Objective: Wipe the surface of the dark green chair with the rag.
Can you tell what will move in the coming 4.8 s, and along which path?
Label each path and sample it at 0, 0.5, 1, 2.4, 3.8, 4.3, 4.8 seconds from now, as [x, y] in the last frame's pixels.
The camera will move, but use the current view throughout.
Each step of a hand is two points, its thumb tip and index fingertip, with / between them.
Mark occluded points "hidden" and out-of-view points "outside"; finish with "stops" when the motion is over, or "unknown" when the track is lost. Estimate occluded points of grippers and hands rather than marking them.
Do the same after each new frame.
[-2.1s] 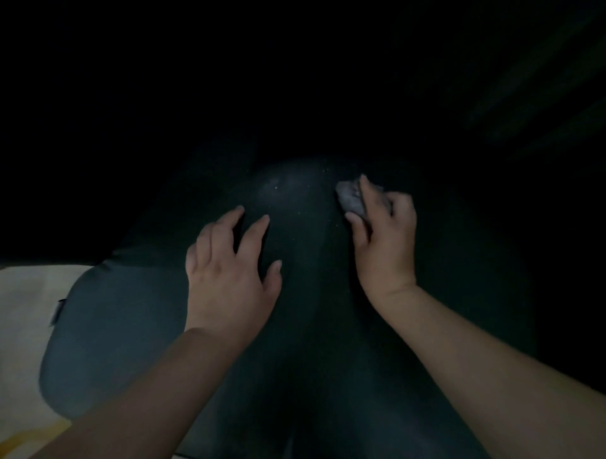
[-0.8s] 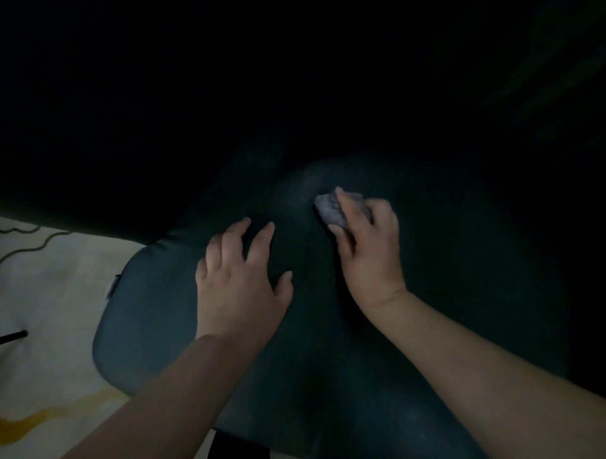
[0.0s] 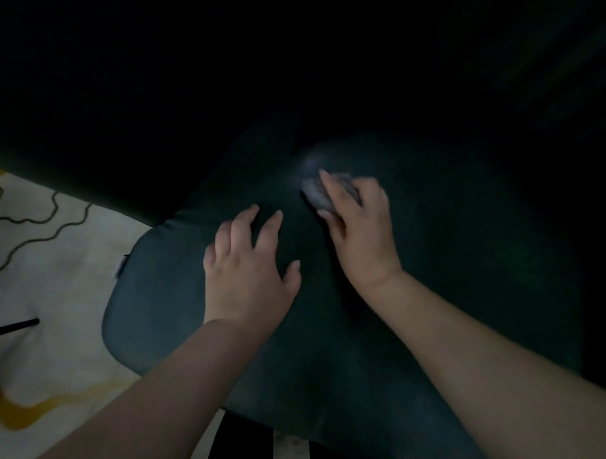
small gray rag: [323, 193] [367, 230] [398, 212] [493, 281] hidden hidden hidden
left hand: [295, 262]/[270, 213] [306, 280]/[289, 228] [304, 277]/[290, 225] [191, 394]/[158, 262] unknown
right hand: [328, 210]/[327, 174] [367, 247]/[377, 210] [398, 217]/[406, 207] [492, 313]/[509, 218] unknown

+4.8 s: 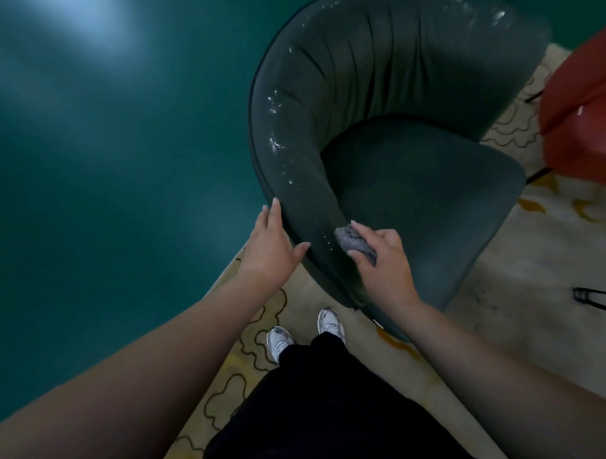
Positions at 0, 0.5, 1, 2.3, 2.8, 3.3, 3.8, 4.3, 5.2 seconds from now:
small gray rag: [353, 241] [339, 243] [338, 241] [307, 196] [296, 187] [288, 167] [287, 150] [280, 140] [277, 109]
left hand: [308, 240]/[272, 195] [305, 228]/[268, 188] [299, 221]/[266, 183] [272, 183]/[246, 135] [263, 165]/[246, 121] [264, 165]/[246, 116] [262, 153]/[245, 105] [259, 148]/[246, 102] [256, 127]/[250, 83]
right hand: [353, 252]/[353, 221] [337, 256]/[332, 227] [337, 253]/[329, 227] [305, 209]/[297, 180] [294, 200]/[285, 174] [281, 172]/[286, 150] [279, 153]/[290, 143] [274, 148]/[280, 128] [274, 118]/[279, 97]

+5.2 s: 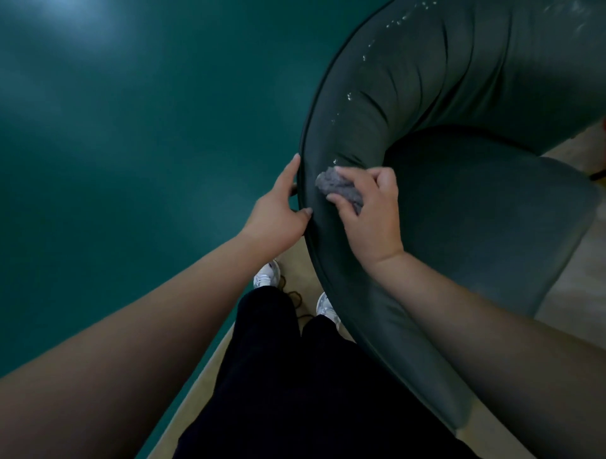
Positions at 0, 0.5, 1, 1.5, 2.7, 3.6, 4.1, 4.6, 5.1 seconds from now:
small gray rag: [338, 187] [337, 190] [336, 181] [335, 167] [352, 96] [364, 63] [382, 43] [413, 20] [433, 13]
left hand: [308, 208]/[297, 151] [308, 170]/[308, 108] [312, 148]/[315, 85] [312, 128]/[314, 69] [322, 105]/[342, 43] [344, 50]/[375, 1] [365, 34]/outside [390, 13]/outside [412, 3]/outside
right hand: [333, 198]/[340, 171] [331, 199]/[340, 171] [330, 185]/[339, 161] [330, 175]/[338, 149] [345, 102]/[357, 76] [358, 68]/[374, 52] [379, 48]/[391, 26] [408, 26]/[423, 5] [424, 20]/outside

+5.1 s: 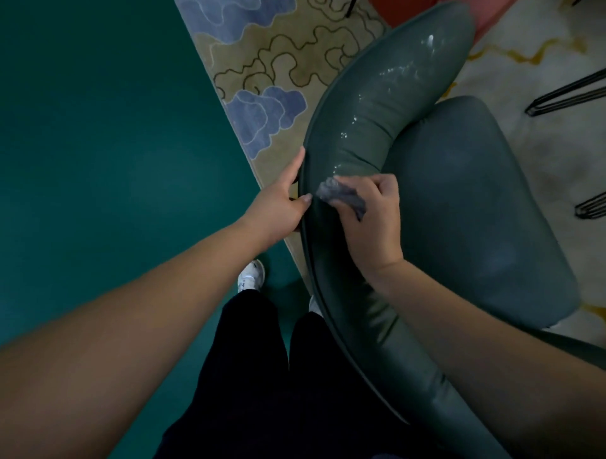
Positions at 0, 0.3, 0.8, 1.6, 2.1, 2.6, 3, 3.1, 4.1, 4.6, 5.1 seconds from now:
small gray rag: [341, 195] [339, 183] [352, 151] [357, 128] [366, 99] [381, 85] [404, 71] [392, 81] [424, 68] [436, 63] [459, 47]
left hand: [308, 197]/[304, 145] [313, 181]/[310, 125] [308, 167]/[317, 105] [328, 121]/[338, 68] [335, 104]/[347, 61] [354, 76]/[372, 42] [372, 60]/[395, 29] [378, 53]/[398, 25] [394, 38]/[408, 15] stops
right hand: [337, 203]/[339, 180] [337, 191]/[339, 169] [346, 159]/[353, 139] [351, 134]/[361, 116] [360, 105]/[371, 87] [374, 92]/[387, 77] [395, 72]/[408, 63] [386, 84]/[399, 73] [416, 69]/[438, 54] [432, 61]/[452, 48] [461, 41]/[477, 35]

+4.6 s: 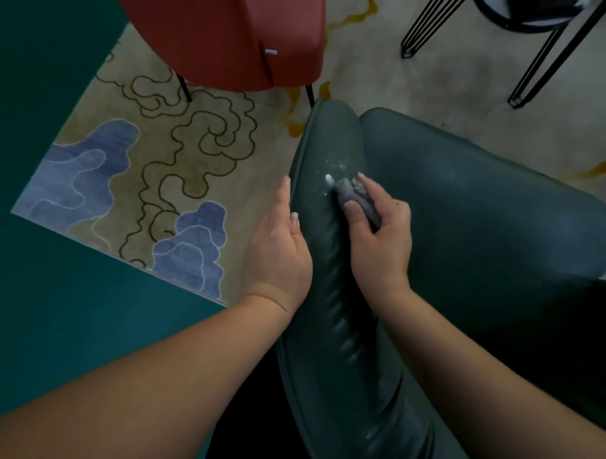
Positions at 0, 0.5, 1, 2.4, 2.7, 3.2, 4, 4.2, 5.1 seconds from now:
small gray rag: [356, 198] [361, 154] [356, 137] [333, 205] [353, 178] [346, 166] [371, 122] [361, 108] [335, 246]
left hand: [293, 215]/[285, 175] [293, 216]/[285, 174] [293, 215]/[287, 173] [292, 215]/[286, 176] [288, 216]/[284, 177] [288, 216]/[284, 177] [288, 217]/[284, 175] [289, 217]/[285, 176] [278, 212]/[278, 192]
right hand: [351, 201]/[360, 171] [360, 151]/[368, 130] [354, 133]/[359, 113] [334, 209]/[331, 180] [348, 181]/[349, 156] [339, 173]/[344, 144] [367, 120]/[372, 111] [357, 107]/[358, 94] [335, 254]/[323, 227]

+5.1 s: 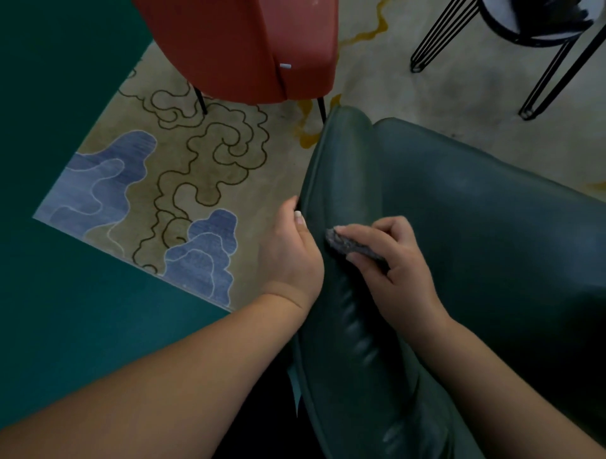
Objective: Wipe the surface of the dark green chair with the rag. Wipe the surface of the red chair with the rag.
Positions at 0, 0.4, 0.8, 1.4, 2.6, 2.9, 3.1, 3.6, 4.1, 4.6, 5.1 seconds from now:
small gray rag: [350, 245] [386, 242] [362, 196] [260, 76] outside outside outside outside outside outside outside
left hand: [295, 211]/[294, 193] [295, 211]/[292, 190] [215, 200]/[211, 170] [127, 88]/[147, 61] outside outside outside outside outside outside outside
right hand: [350, 253]/[339, 226] [381, 247]/[376, 223] [357, 199]/[355, 175] [248, 69]/[264, 61] outside outside outside outside outside outside outside

